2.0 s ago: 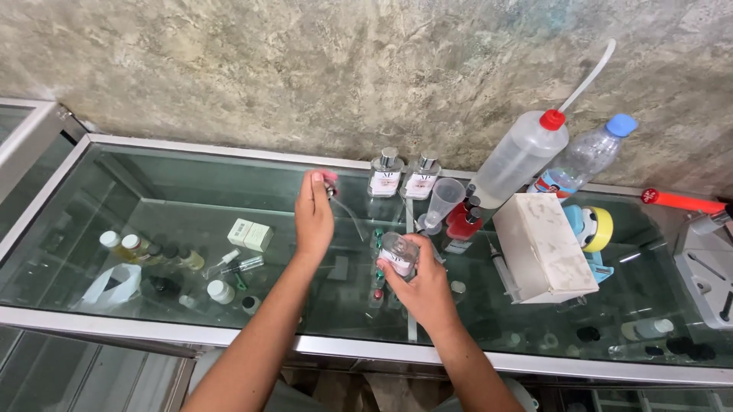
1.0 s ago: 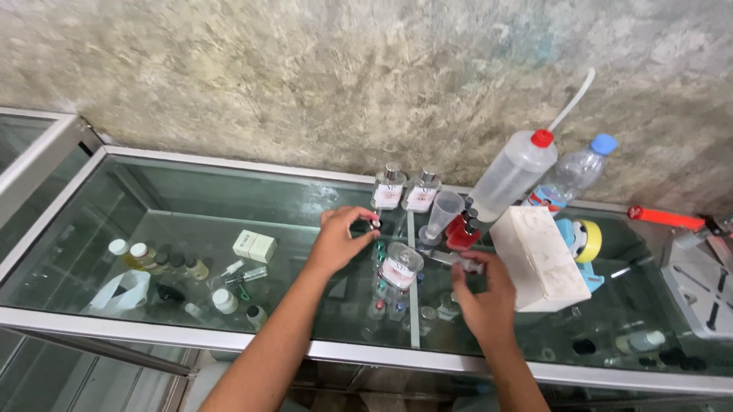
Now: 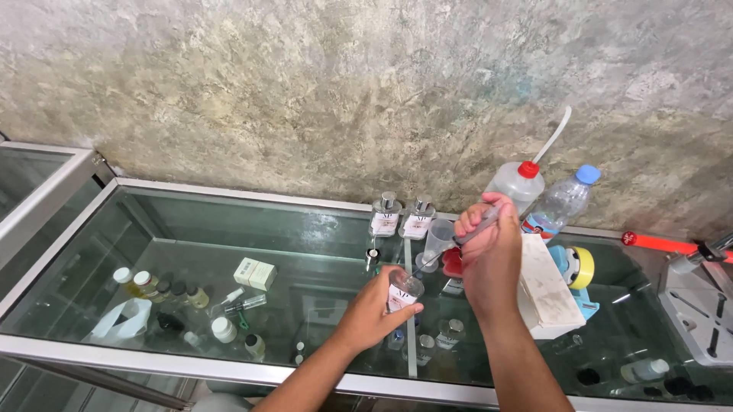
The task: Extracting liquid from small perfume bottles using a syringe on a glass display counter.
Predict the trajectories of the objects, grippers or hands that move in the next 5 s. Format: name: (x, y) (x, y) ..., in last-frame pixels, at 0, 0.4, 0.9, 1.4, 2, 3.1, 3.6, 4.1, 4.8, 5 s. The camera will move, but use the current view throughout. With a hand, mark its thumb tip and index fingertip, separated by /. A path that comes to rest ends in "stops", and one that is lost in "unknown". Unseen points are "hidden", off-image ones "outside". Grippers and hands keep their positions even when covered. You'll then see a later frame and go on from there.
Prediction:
plastic syringe with needle: (479, 225) (479, 218) (416, 242) (416, 246) (416, 242) (433, 220) (445, 211) (447, 209) (484, 205) (534, 247)
right hand: (506, 205)/(486, 201) (504, 196)/(481, 194) (425, 220)/(407, 225) (429, 212)/(406, 219) (430, 207)/(415, 219) (438, 201)/(420, 190) (458, 181)/(434, 176) (460, 176)/(432, 190) (491, 189)/(470, 201) (599, 227)/(578, 218)

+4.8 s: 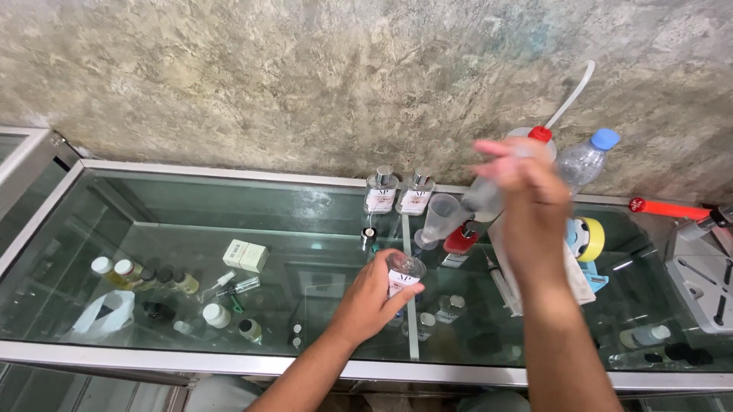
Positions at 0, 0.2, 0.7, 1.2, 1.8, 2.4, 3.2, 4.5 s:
silver spray cap with dip tube: (368, 233) (368, 233) (368, 233) (368, 233) (368, 233) (356, 228) (365, 211) (420, 257)
plastic syringe with needle: (495, 181) (549, 225) (471, 284) (474, 305) stops
left hand: (419, 287)/(402, 262) (412, 280)/(401, 257) (416, 281)/(402, 257) (417, 280)/(405, 259) (375, 244)/(356, 224) (366, 240)/(367, 204) (371, 230)/(385, 223) (426, 266)/(435, 243)
right hand: (504, 163)/(477, 176) (626, 201)/(599, 190) (478, 306)/(480, 295) (435, 300)/(442, 270) (393, 280)/(400, 254) (395, 277)/(399, 252) (394, 278)/(399, 253) (396, 288)/(405, 248)

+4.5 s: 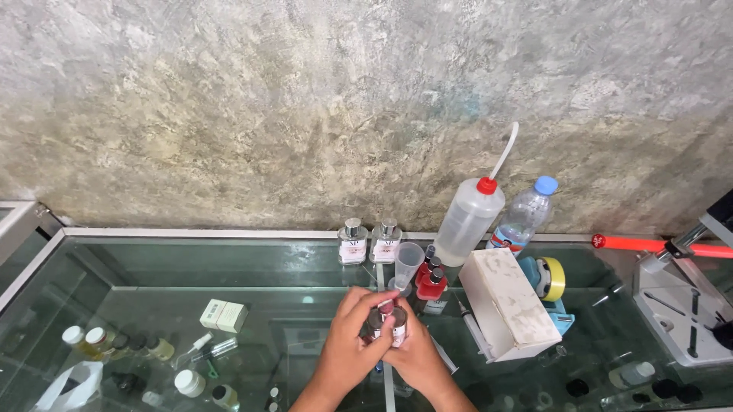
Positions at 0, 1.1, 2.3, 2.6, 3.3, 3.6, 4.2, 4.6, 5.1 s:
clear glass perfume bottle: (389, 326) (394, 327) (321, 249) stops
silver spray cap with dip tube: (386, 308) (397, 317) (319, 229) stops
plastic syringe with needle: (443, 357) (443, 357) (443, 357) (443, 357) (443, 357) (413, 319) (419, 324) (514, 230) (441, 208)
clear plastic measuring cup: (405, 264) (405, 264) (405, 264) (405, 264) (405, 264) (405, 264) (393, 262) (396, 269) (403, 279)
left hand: (390, 318)/(398, 293) (386, 317)/(399, 306) (318, 250)/(314, 233) (318, 247)/(316, 230) (403, 286)/(391, 252) (405, 280)/(400, 258) (403, 278)/(395, 260) (398, 293)/(400, 267) (410, 289)/(409, 277)
right hand: (368, 341)/(376, 299) (371, 341)/(377, 306) (360, 343)/(372, 329) (361, 340)/(372, 334) (432, 353)/(424, 335) (430, 349)/(432, 328) (437, 350)/(443, 340) (553, 226)/(549, 226) (453, 220)/(491, 183)

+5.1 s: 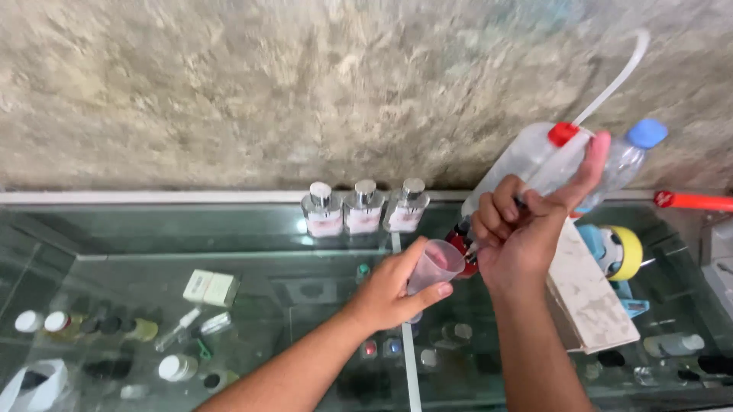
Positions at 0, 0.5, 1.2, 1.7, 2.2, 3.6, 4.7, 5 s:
plastic syringe with needle: (533, 191) (514, 201) (521, 217) (507, 235) (503, 218) (503, 221) (494, 219) (600, 280)
clear plastic measuring cup: (434, 268) (437, 274) (436, 277) (436, 280) (435, 277) (430, 278) stops
left hand: (448, 287)/(442, 264) (454, 294)/(443, 275) (453, 297)/(445, 278) (451, 301)/(445, 284) (449, 297)/(443, 277) (443, 308)/(439, 278) (450, 312)/(445, 275) (450, 322)/(453, 277)
right hand: (520, 193)/(592, 138) (525, 198)/(582, 141) (588, 189)/(538, 195) (542, 190)/(530, 204) (544, 181)/(522, 176) (534, 197)/(517, 201) (514, 215)/(487, 201) (546, 230)/(542, 227)

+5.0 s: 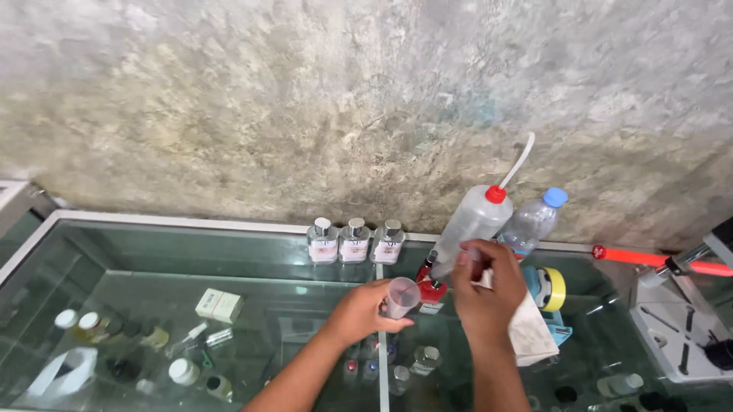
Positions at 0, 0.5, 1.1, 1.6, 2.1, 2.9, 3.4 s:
plastic syringe with needle: (460, 263) (484, 402) outside outside (444, 380) (395, 396) (394, 407)
left hand: (411, 328)/(414, 293) (409, 338)/(440, 372) (380, 273)/(402, 292) (423, 319)/(443, 328) (431, 313)/(447, 337) (364, 368)/(379, 399) (394, 327)/(385, 316)
right hand: (467, 251)/(464, 249) (476, 362)/(477, 356) (405, 409)/(418, 394) (419, 389)/(431, 383) (427, 376)/(438, 375) (410, 396)/(417, 395) (411, 375)/(422, 376)

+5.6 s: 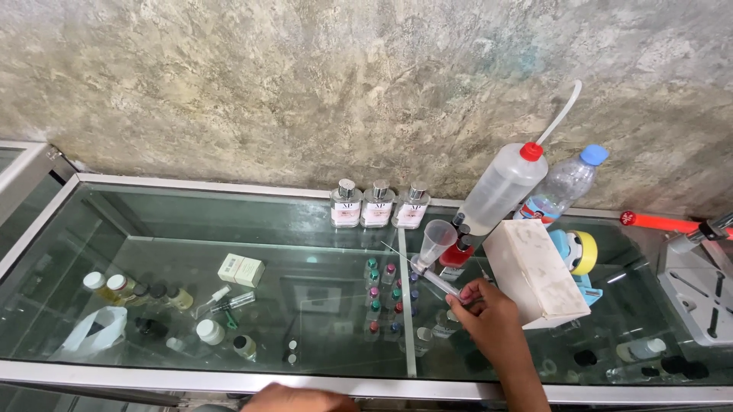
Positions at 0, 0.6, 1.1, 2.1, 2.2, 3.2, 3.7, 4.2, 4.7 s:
plastic syringe with needle: (441, 285) (455, 311) stops
clear plastic measuring cup: (434, 244) (434, 244) (434, 244) (434, 244) (434, 244) (434, 244) (434, 244) (431, 248) (426, 214)
clear glass perfume bottle: (411, 209) (411, 209) (416, 207) (395, 298) (397, 297) (394, 295) stops
silver spray cap with dip tube: (418, 190) (418, 190) (424, 183) (398, 273) (400, 276) (397, 277) (327, 238) (333, 232) (356, 238)
right hand: (448, 301)/(464, 304) (405, 316)/(414, 319) (385, 318)/(392, 319) (388, 311)/(389, 285) (390, 309)/(392, 286) (391, 313)/(396, 289) (384, 316)/(393, 284) (432, 252)/(432, 218) (419, 216)/(422, 188)

